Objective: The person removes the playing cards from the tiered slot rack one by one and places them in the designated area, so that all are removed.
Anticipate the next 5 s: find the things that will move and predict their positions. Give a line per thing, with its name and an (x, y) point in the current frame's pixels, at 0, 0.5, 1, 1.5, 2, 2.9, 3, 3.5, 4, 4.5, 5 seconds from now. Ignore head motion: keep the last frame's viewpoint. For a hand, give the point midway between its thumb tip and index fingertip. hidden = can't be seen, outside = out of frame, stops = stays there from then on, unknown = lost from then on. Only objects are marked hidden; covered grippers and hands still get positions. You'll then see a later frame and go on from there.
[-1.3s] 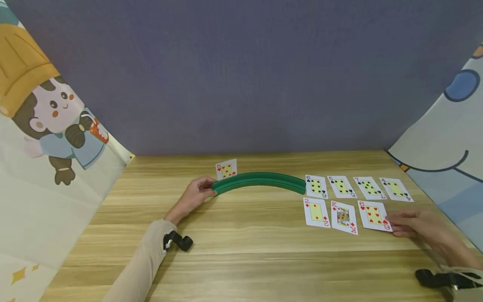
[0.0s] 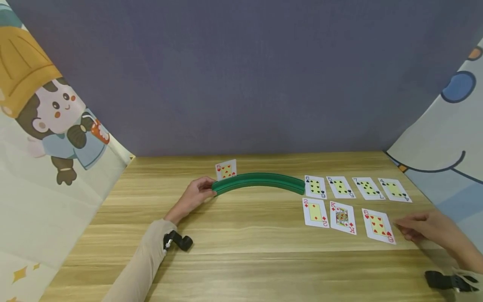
five of hearts playing card: (226, 171) (226, 171) (226, 171) (226, 171) (226, 171) (226, 171) (226, 171) (226, 171) (228, 169) (229, 166) (233, 160)
right hand: (399, 224) (386, 204) (354, 191) (325, 182) (298, 173) (253, 156) (251, 155) (245, 152) (238, 165) (239, 164) (243, 158)

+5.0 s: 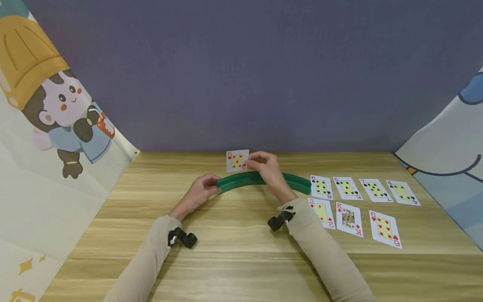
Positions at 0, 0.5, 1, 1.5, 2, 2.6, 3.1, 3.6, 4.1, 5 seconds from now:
five of hearts playing card: (238, 161) (240, 156) (240, 157) (249, 163) (259, 166) (281, 175) (306, 181) (326, 191) (347, 197) (386, 198)
right hand: (248, 160) (251, 156) (252, 156) (262, 161) (273, 165) (296, 174) (322, 181) (344, 194) (366, 200) (405, 197)

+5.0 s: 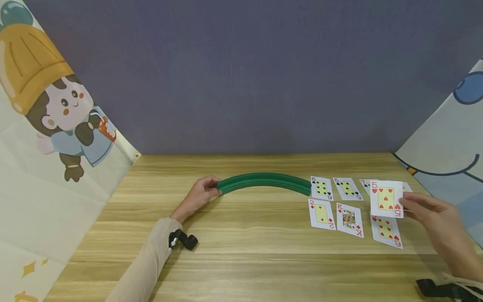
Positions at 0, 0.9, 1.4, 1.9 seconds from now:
five of hearts playing card: (386, 199) (414, 213) (418, 223) hidden
right hand: (405, 198) (437, 208) (441, 222) unknown

